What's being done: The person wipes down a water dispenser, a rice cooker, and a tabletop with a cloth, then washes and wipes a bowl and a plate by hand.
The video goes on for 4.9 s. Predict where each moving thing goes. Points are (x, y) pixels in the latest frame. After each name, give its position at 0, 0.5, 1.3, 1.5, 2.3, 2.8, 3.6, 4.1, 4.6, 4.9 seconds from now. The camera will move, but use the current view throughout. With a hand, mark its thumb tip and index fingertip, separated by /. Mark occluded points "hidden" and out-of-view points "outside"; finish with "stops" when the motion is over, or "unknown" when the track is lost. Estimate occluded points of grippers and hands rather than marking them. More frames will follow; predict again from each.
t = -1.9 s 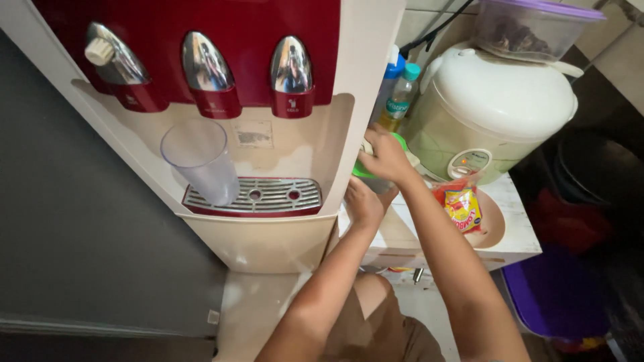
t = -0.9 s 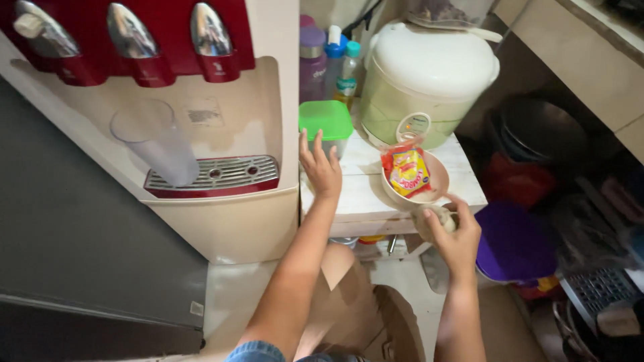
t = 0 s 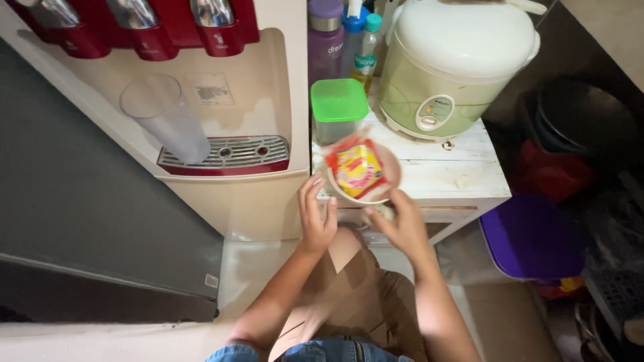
beige cloth: (380, 214) (437, 168) (417, 158) (441, 167) (481, 182) (438, 157) (451, 164) (476, 132) (459, 103) (464, 107)
bowl with red and yellow packet: (362, 171) (339, 166) stops
left hand: (330, 198)/(323, 182) (338, 208)/(329, 195) (393, 214)/(397, 192) (392, 215)/(397, 192) (380, 224)/(388, 201) (385, 218)/(393, 195) (403, 191)/(397, 177) (423, 166)/(407, 145) stops
right hand: (367, 210)/(382, 199) (434, 170)/(438, 159) (407, 158)/(412, 150) (431, 163)/(438, 168) (474, 176)/(485, 182) (417, 168)/(428, 156) (455, 185)/(455, 165) (466, 145)/(473, 131) (455, 103)/(452, 98) (452, 102)/(454, 97)

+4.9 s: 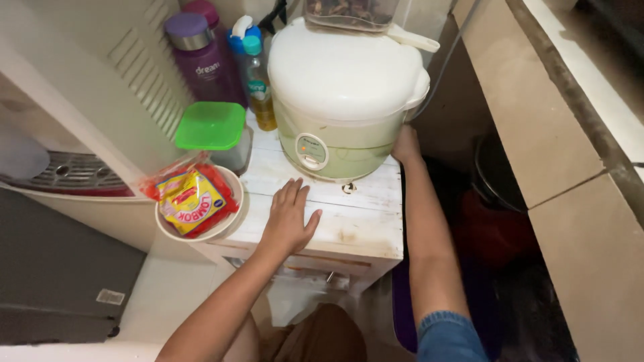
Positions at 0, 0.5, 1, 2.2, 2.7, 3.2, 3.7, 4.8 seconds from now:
beige cloth: (399, 143) (402, 156) (385, 203) (307, 205) (255, 162) (264, 128) (260, 122) (295, 232)
left hand: (318, 212)/(306, 187) (322, 216)/(302, 189) (323, 218)/(277, 174) (268, 233)/(270, 215) (268, 236)/(266, 229) (268, 234)/(266, 227) (264, 230)/(262, 228) (262, 232)/(260, 232)
right hand: (388, 135)/(393, 129) (397, 157)/(399, 148) (365, 228)/(372, 207) (293, 224)/(297, 200) (252, 169)/(247, 147) (256, 146)/(256, 125) (251, 140)/(243, 125) (306, 267)/(292, 242)

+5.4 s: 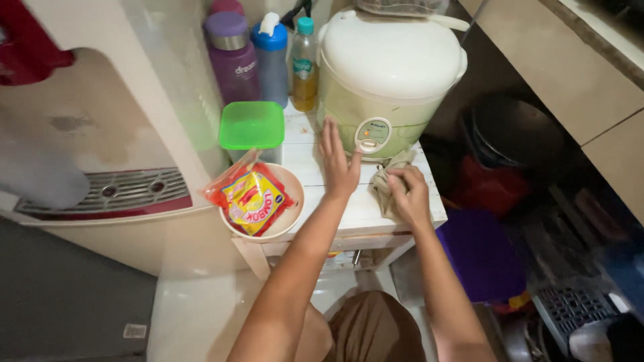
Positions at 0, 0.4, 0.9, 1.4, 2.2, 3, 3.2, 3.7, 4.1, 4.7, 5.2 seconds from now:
beige cloth: (388, 184) (387, 189) (399, 195) (398, 195) (369, 187) (390, 191) (365, 185) (374, 188) (363, 140) (391, 112) (419, 104)
left hand: (360, 147)/(330, 120) (357, 142)/(319, 121) (358, 143)/(320, 121) (362, 144)/(324, 122) (360, 143)/(323, 120) (362, 142)/(323, 120) (362, 142)/(323, 119) (361, 143)/(324, 120) (341, 139)/(327, 118) (357, 144)/(324, 119) (365, 147)/(325, 120)
right hand: (388, 179)/(390, 169) (397, 164)/(403, 159) (360, 159)/(363, 142) (371, 161)/(374, 143) (376, 161)/(377, 147) (368, 158)/(365, 145) (375, 167)/(371, 148) (393, 168)/(388, 156) (362, 146)/(363, 121) (383, 111)/(395, 86) (426, 73)/(445, 46)

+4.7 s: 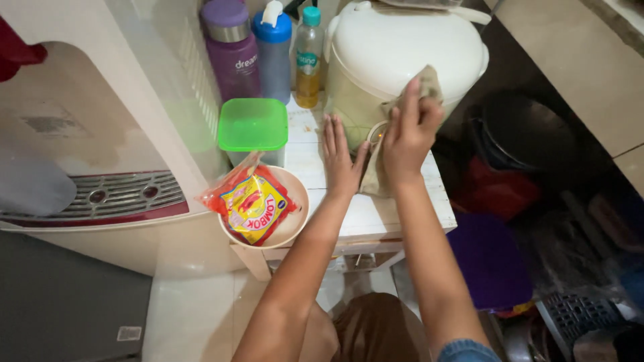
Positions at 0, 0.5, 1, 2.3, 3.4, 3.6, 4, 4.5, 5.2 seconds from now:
beige cloth: (408, 111) (439, 103) (399, 168) (385, 171) (387, 178) (387, 178) (422, 180) (397, 178) (393, 181)
left hand: (368, 142)/(334, 115) (376, 145)/(334, 116) (375, 142)/(336, 112) (371, 140)/(337, 112) (360, 140)/(337, 114) (361, 139)/(337, 114) (361, 139)/(338, 114) (365, 144)/(343, 116) (378, 152)/(340, 117)
right hand: (398, 108)/(413, 82) (448, 69)/(472, 39) (397, 148)/(383, 139) (399, 173)/(393, 155) (402, 174)/(396, 154) (399, 172)/(395, 155) (387, 175)/(380, 157) (396, 175)/(388, 157) (414, 155)/(416, 158)

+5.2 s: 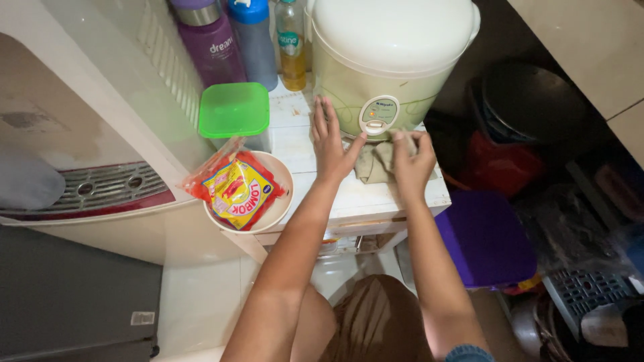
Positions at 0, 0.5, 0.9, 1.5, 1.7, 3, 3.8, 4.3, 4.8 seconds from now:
beige cloth: (382, 162) (376, 162) (373, 162) (403, 155) (386, 161) (409, 177) (406, 198) outside outside
left hand: (366, 133)/(325, 98) (364, 132)/(325, 97) (359, 131)/(325, 96) (348, 128)/(325, 97) (348, 127)/(328, 98) (332, 212)/(328, 206) (325, 213)/(321, 203) (307, 231)/(314, 214) (273, 205)/(261, 211)
right hand: (403, 134)/(405, 138) (388, 131)/(390, 137) (381, 133)/(383, 140) (432, 134)/(435, 133) (389, 170)/(402, 145) (415, 154)/(417, 145) (399, 165)/(404, 172) outside outside

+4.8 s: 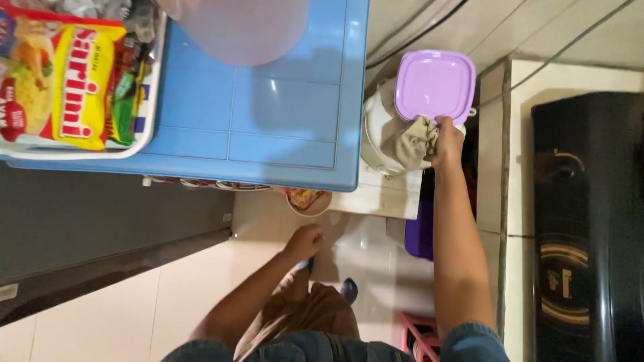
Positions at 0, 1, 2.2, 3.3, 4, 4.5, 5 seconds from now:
beige cloth: (416, 142) (354, 240) (400, 191) (401, 302) outside outside outside
clear container with lilac lid: (435, 88) (363, 205) (352, 195) (362, 193) stops
left hand: (325, 237)/(320, 237) (327, 222)/(330, 226) (366, 213)/(370, 211) (404, 275)/(398, 268) outside outside outside
right hand: (441, 119)/(433, 124) (369, 214)/(362, 224) (407, 179)/(437, 162) (420, 323)/(413, 313) outside outside outside

